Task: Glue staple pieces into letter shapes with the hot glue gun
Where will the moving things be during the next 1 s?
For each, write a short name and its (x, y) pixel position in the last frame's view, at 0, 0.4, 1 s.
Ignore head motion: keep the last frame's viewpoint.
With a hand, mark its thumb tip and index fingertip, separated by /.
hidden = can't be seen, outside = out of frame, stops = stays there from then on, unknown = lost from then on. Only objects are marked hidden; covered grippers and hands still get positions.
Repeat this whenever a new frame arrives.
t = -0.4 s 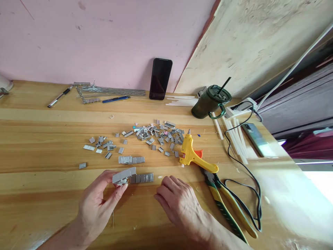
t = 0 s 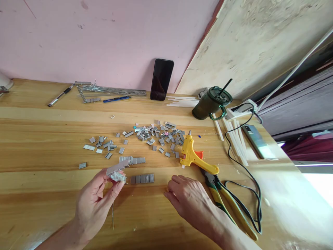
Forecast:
L-shaped glued staple assembly: (118, 171) (96, 167) (95, 169)
thin metal wire: (113, 212) (111, 205) (142, 207)
left hand: (123, 180)/(122, 175) (106, 174)/(104, 168) (105, 176)/(106, 170)
right hand: (169, 188)/(172, 196) (132, 215)/(134, 207) (147, 205)/(153, 210)

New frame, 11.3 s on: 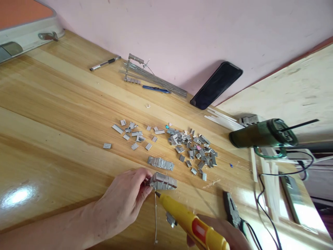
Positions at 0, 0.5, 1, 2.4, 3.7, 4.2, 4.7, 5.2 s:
yellow hot glue gun: hidden (249, 197) (247, 184) (262, 193) (265, 193) (264, 193) stops
L-shaped glued staple assembly: (163, 181) (164, 183) (148, 182) (145, 190) (143, 189) (146, 189) (149, 188) (149, 188)
short straight staple strip: hidden hidden (170, 183) (164, 182) (161, 182) (163, 182) stops

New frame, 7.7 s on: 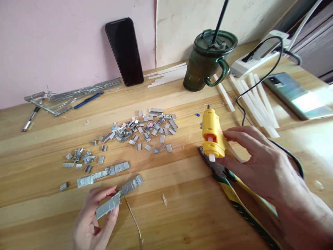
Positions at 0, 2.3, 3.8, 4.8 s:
yellow hot glue gun: (213, 134) (209, 136) (200, 138) (201, 122)
L-shaped glued staple assembly: (109, 206) hidden hidden (87, 108)
short straight staple strip: (131, 185) hidden hidden (102, 114)
right hand: (213, 152)/(217, 137) (211, 149)/(212, 139) (204, 150)/(205, 140) (196, 133)/(205, 126)

